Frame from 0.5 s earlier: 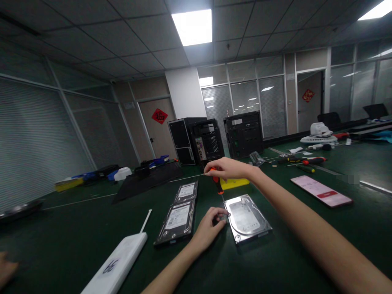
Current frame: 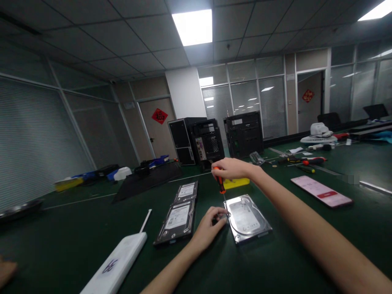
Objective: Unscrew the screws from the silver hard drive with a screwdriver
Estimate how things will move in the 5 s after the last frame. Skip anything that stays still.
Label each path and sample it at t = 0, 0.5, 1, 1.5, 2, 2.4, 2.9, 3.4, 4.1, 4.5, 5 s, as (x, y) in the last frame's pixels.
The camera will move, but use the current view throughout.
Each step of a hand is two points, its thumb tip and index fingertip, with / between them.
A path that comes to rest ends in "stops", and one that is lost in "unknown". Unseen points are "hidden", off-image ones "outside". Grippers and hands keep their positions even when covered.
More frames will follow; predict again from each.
right hand: (212, 173)/(217, 178) (214, 173)/(217, 178) (215, 172)/(220, 177) (215, 171)/(222, 177) (215, 172)/(219, 177) (213, 177)/(212, 175) (213, 174)/(211, 174) (212, 178)/(213, 180) (211, 178)/(212, 177) (212, 175)/(211, 178) (209, 181)/(217, 183)

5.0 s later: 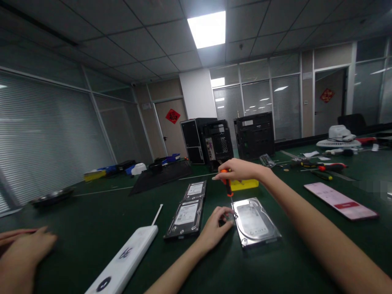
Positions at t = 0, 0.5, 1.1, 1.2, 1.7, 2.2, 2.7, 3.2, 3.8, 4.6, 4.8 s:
right hand: (218, 181)/(226, 182) (219, 176)/(219, 177) (221, 174)/(220, 177) (221, 175)/(225, 178) (223, 178)/(227, 180) (222, 175)/(230, 180) (222, 174)/(229, 180) (220, 176)/(222, 179) (223, 173)/(223, 179) (222, 173)/(221, 176) (219, 176)/(223, 178)

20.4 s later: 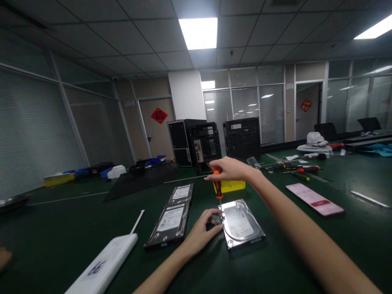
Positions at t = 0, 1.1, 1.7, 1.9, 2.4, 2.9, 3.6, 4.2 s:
right hand: (208, 180)/(218, 176) (207, 180)/(214, 185) (209, 175)/(214, 183) (210, 176)/(209, 179) (207, 184)/(217, 180) (211, 178)/(210, 182) (208, 180)/(216, 179) (208, 185)/(207, 184)

